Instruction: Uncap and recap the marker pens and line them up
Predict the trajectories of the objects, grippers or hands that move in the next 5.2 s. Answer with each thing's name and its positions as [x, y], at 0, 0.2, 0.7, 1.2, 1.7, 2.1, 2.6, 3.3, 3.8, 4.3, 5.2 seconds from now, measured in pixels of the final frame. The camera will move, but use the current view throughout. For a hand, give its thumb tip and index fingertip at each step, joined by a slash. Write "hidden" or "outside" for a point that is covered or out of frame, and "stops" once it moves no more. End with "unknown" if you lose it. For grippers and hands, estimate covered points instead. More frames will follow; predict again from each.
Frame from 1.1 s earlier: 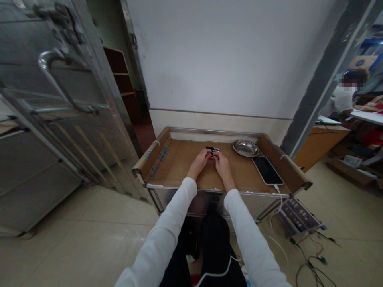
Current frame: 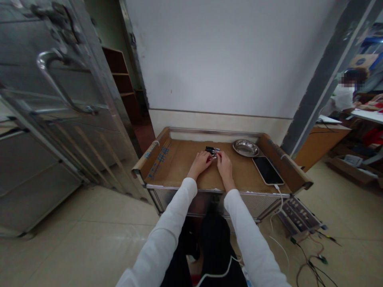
red marker pen: [212, 157] [212, 155] [206, 155] [194, 153] stops
black marker pen: [212, 155] [212, 155] [212, 155] [212, 155] [212, 155] [212, 155] [212, 155] [211, 157] [211, 158] [211, 157] [195, 153]
left hand: [212, 160]/[211, 159] [211, 157]/[211, 156] [209, 154]/[209, 154] [197, 154]/[198, 154] [199, 156]/[202, 153] [204, 157]/[206, 155] [207, 159]/[207, 158] [209, 159]/[211, 155] [211, 161]/[213, 156] [210, 159]/[210, 157] [195, 154]/[195, 153]
right hand: [219, 154]/[216, 154] [220, 155]/[217, 154] [214, 160]/[212, 146] [219, 159]/[216, 152] [218, 161]/[215, 158] [218, 161]/[215, 157] [216, 160]/[216, 159] [213, 159]/[211, 158] [217, 156]/[217, 156] [221, 157]/[220, 156] [217, 160]/[217, 148]

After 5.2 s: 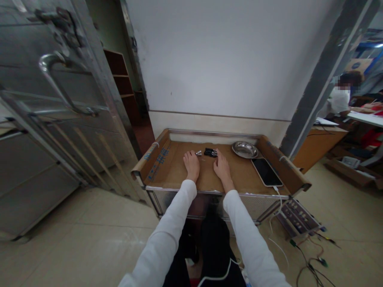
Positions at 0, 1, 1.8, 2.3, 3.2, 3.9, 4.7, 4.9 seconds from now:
left hand: [195, 156]/[194, 154] [205, 162]/[208, 161] [208, 161]/[208, 161] [208, 161]/[209, 162] [208, 161]/[212, 154] [211, 164]/[211, 162] [209, 161]/[210, 159] [209, 161]/[210, 159]
right hand: [217, 162]/[216, 150] [217, 162]/[215, 157] [216, 162]/[215, 161] [216, 161]/[215, 160] [216, 161]/[213, 159] [220, 160]/[215, 159] stops

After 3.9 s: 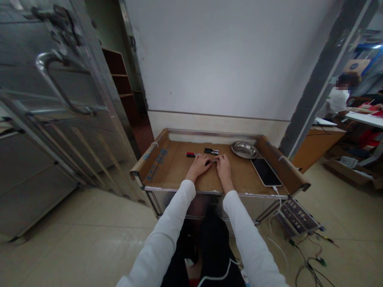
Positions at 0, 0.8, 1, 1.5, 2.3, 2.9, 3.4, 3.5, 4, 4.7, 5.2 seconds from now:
black marker pen: [211, 161] [210, 159] [210, 159] [210, 158] [201, 154] [194, 158] stops
left hand: [211, 164]/[211, 162] [209, 161]/[210, 159] [209, 161]/[210, 159] [208, 161]/[210, 159] [203, 156]/[203, 153] [196, 159]/[195, 156] [205, 163]/[208, 160] [206, 162]/[208, 160] [206, 157]/[207, 157] [210, 159]/[209, 158] [211, 160]/[211, 159]
right hand: [220, 160]/[215, 159] [218, 158]/[215, 157] [219, 158]/[215, 157] [218, 158]/[215, 156] [216, 162]/[218, 147] [214, 162]/[214, 155] [216, 161]/[215, 155] [216, 161]/[215, 157] [216, 161]/[215, 160] stops

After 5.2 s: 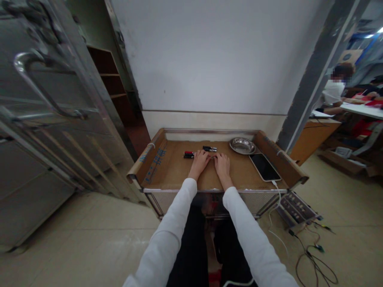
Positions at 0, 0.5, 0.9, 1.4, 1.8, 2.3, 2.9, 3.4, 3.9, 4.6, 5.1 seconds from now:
black marker pen: [210, 150] [210, 150] [210, 151] [211, 155] [211, 154] [198, 152] [192, 159] stops
left hand: [209, 158]/[209, 157] [209, 157]/[209, 156] [210, 157]/[209, 149] [211, 158]/[210, 156] [211, 157]/[211, 155] [200, 154]/[200, 153] [192, 161]/[192, 158] [193, 160]/[194, 158] [208, 157]/[209, 156] stops
right hand: [215, 158]/[215, 157] [215, 158]/[214, 157] [219, 155]/[218, 154] [222, 156]/[219, 153] [222, 155]/[220, 153] [213, 160]/[212, 149] [209, 157]/[208, 149] [210, 156]/[207, 153] [215, 155]/[214, 151] [216, 155]/[215, 154] [216, 156]/[214, 155]

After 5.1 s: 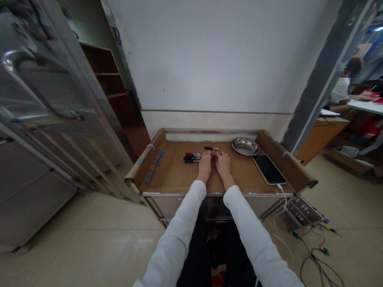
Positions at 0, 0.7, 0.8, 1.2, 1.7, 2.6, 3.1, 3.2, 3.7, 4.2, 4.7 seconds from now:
black marker pen: [211, 148] [211, 149] [211, 148] [212, 156] [209, 155] [194, 161] stops
left hand: [209, 156]/[212, 155] [217, 156]/[216, 147] [217, 156]/[216, 148] [217, 163]/[219, 159] [211, 159]/[212, 156] [198, 164]/[195, 160] [203, 162]/[202, 158] [207, 162]/[209, 158] [210, 163]/[214, 160] [210, 163]/[214, 160] [205, 160]/[207, 158]

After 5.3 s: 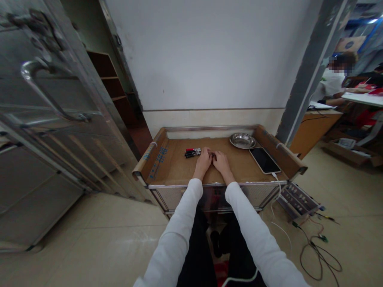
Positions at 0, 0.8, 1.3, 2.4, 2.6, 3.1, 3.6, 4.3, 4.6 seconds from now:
left hand: [209, 155]/[211, 151] [209, 150]/[206, 144] [207, 149]/[206, 145] [206, 152]/[208, 150] [206, 155]/[210, 153] [209, 156]/[211, 155] [209, 155]/[208, 156] [205, 155]/[207, 153] [196, 156]/[195, 153]

